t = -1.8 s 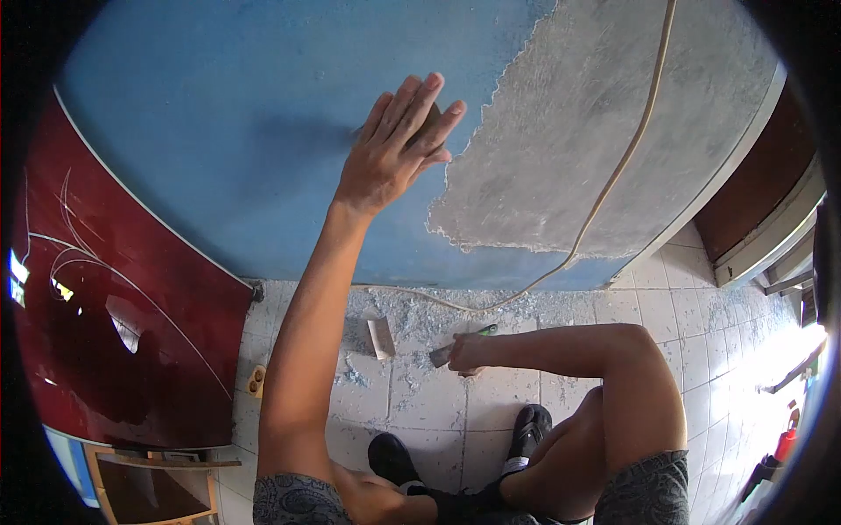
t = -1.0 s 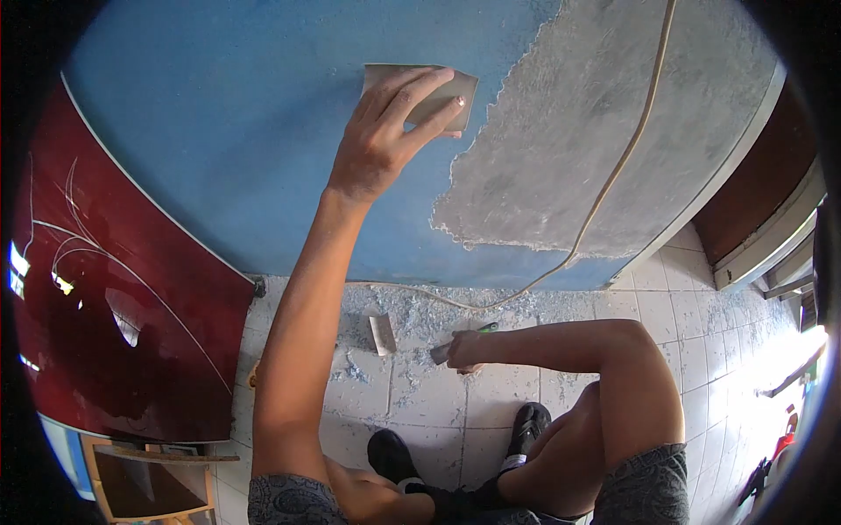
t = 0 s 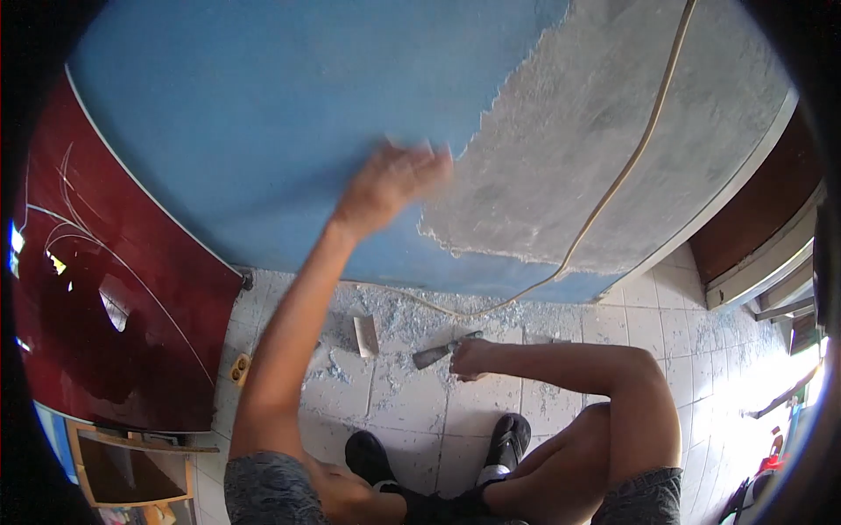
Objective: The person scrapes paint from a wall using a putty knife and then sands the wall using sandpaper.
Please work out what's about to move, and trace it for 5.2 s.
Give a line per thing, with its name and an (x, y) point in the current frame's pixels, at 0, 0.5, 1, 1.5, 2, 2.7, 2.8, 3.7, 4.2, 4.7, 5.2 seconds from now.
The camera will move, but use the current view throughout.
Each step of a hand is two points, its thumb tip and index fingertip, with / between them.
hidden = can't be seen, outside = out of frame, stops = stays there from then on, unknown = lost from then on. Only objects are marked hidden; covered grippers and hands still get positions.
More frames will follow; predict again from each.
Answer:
sheet of sandpaper: (415, 171) (432, 170) (452, 189) (469, 217) (483, 221) (409, 80) (414, 109) (379, 80) (389, 110) (395, 107) (404, 110)
left hand: (407, 180)/(444, 164) (416, 173)/(458, 161) (442, 188)/(476, 184) (459, 208)/(491, 203) (475, 215)/(506, 208) (421, 121)/(461, 96) (422, 138)/(460, 117) (396, 124)/(430, 93) (392, 144)/(431, 119) (403, 143)/(439, 118) (409, 130)/(438, 107)

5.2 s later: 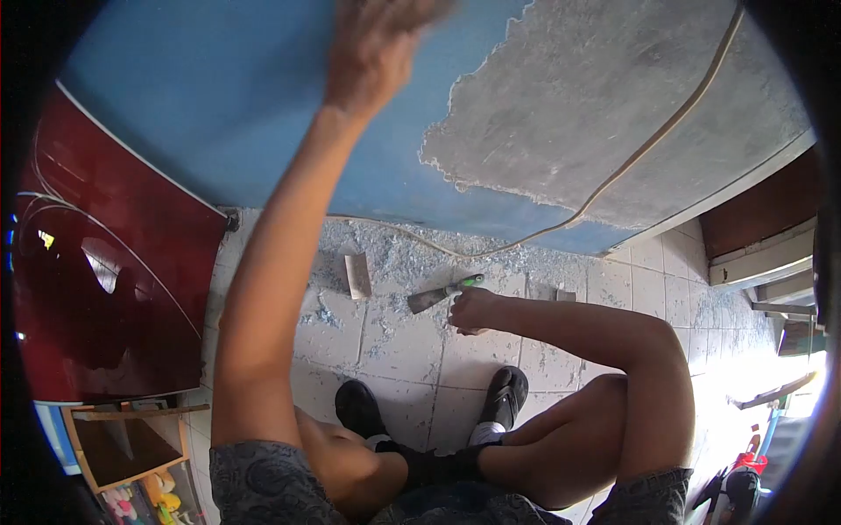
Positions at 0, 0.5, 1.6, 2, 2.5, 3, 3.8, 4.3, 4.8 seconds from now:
sheet of sandpaper: (410, 10) hidden (448, 162) (438, 89) (454, 102) (456, 102) outside outside outside
left hand: (415, 36)/(455, 6) (418, 29)/outside (433, 145)/(470, 142) (427, 114)/(467, 98) (426, 119)/(471, 107) (434, 112)/(481, 104) (387, 14)/outside (377, 4)/outside outside

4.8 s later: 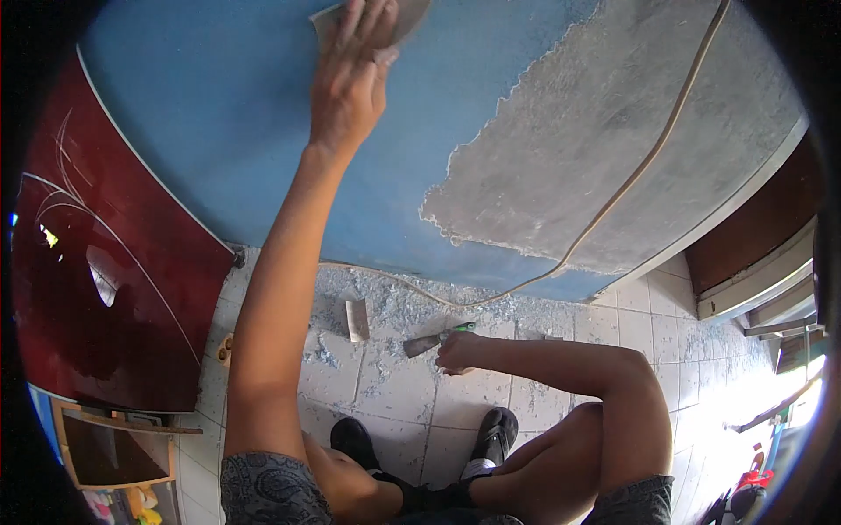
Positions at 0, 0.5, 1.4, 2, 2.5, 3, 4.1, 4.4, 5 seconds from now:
sheet of sandpaper: (372, 21) (450, 157) (442, 134) (439, 137) (438, 136) (437, 147) (426, 65) (458, 186) (447, 181)
left hand: (389, 70)/(416, 34) (431, 169)/(467, 153) (422, 154)/(453, 141) (414, 155)/(450, 138) (414, 154)/(450, 138) (414, 160)/(449, 144) (401, 99)/(437, 73) (432, 191)/(465, 183) (421, 191)/(451, 186)

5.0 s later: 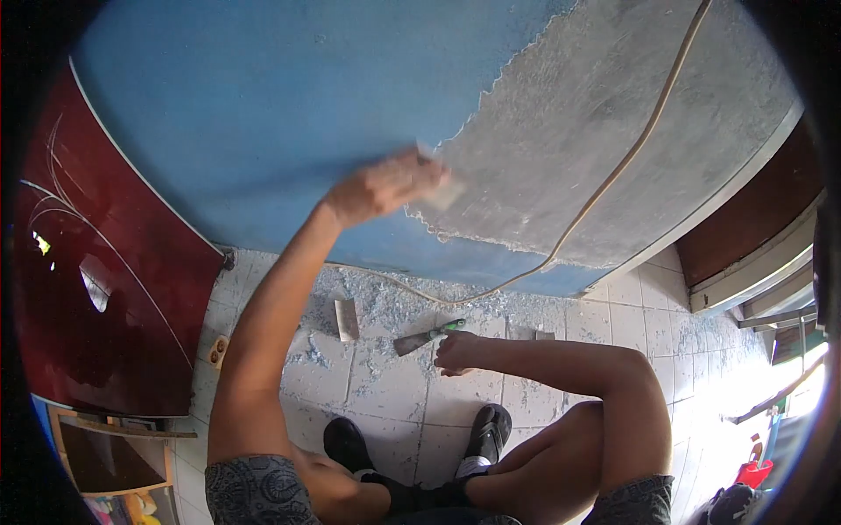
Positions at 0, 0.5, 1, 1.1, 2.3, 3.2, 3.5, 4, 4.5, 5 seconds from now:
sheet of sandpaper: (431, 177) (417, 126) (412, 126) (418, 206) (410, 234) (407, 69) (420, 213) (423, 221) (420, 225) (414, 230)
left hand: (406, 188)/(436, 182) (393, 152)/(427, 136) (389, 162)/(420, 143) (391, 210)/(418, 203) (395, 223)/(418, 224) (382, 108)/(420, 91) (399, 202)/(426, 199) (402, 211)/(423, 209) (399, 212)/(425, 209) (392, 226)/(416, 223)

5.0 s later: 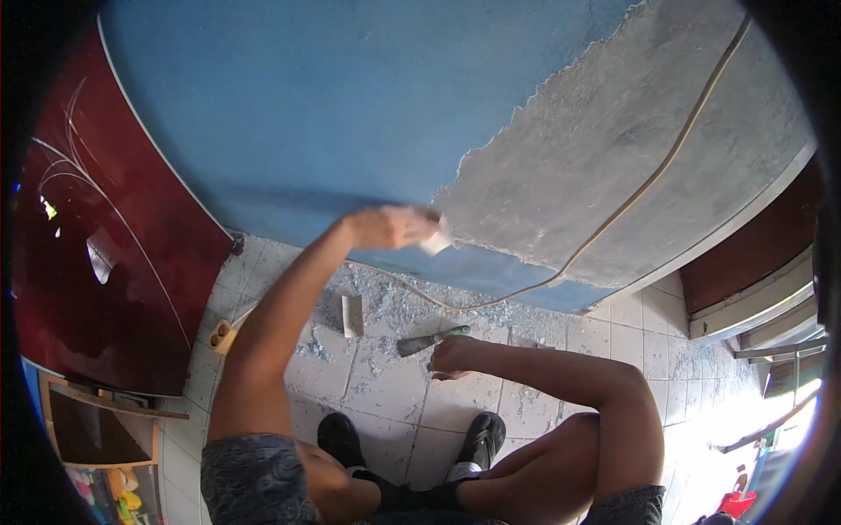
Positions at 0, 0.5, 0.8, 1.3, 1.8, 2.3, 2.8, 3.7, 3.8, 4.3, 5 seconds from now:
sheet of sandpaper: (432, 234) (448, 179) (456, 174) (439, 236) (446, 254) (480, 258) (419, 282) (429, 262) (446, 245) (444, 243) (501, 259)
left hand: (411, 228)/(436, 227) (419, 188)/(449, 185) (423, 171)/(453, 166) (422, 229)/(442, 227) (427, 247)/(449, 244) (461, 255)/(482, 252) (395, 289)/(412, 283) (358, 378)/(349, 340) (368, 427)/(360, 378) (382, 455)/(380, 409) (373, 465)/(379, 423)
right hand: (437, 381)/(442, 368) (439, 380)/(442, 368) (435, 382)/(439, 370) (435, 379)/(440, 367) (438, 378)/(444, 366) (427, 377)/(431, 364) (422, 363)/(405, 332) (448, 281)/(421, 271) (472, 265)/(443, 253) (483, 261)/(449, 250) (519, 274)/(494, 263)

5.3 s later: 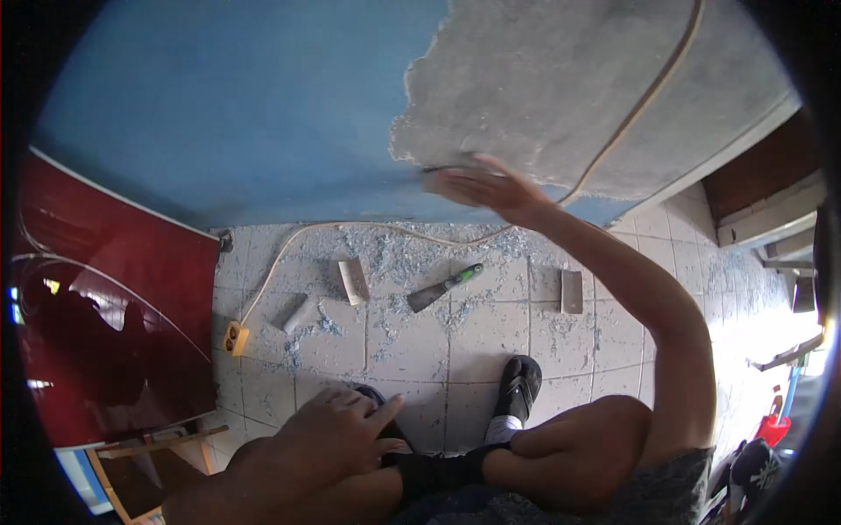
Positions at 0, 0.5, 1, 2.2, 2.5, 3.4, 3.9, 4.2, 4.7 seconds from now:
sheet of sandpaper: (444, 179) (419, 176) (401, 170) (423, 231) (439, 245) (405, 174) (404, 174) (504, 179) (412, 173)
left hand: (401, 452)/(394, 407) (406, 460)/(404, 416) (407, 462)/(404, 420) (414, 467)/(410, 424) (413, 471)/(412, 425) (399, 462)/(395, 420) (397, 477)/(397, 432) (374, 477)/(385, 443) (406, 462)/(402, 414)
right hand: (494, 202)/(452, 192) (478, 192)/(432, 187) (459, 183)/(410, 182) (446, 247)/(406, 238) (448, 246)/(442, 242) (454, 199)/(416, 184) (456, 202)/(420, 184) (531, 208)/(501, 186) (463, 196)/(422, 188)

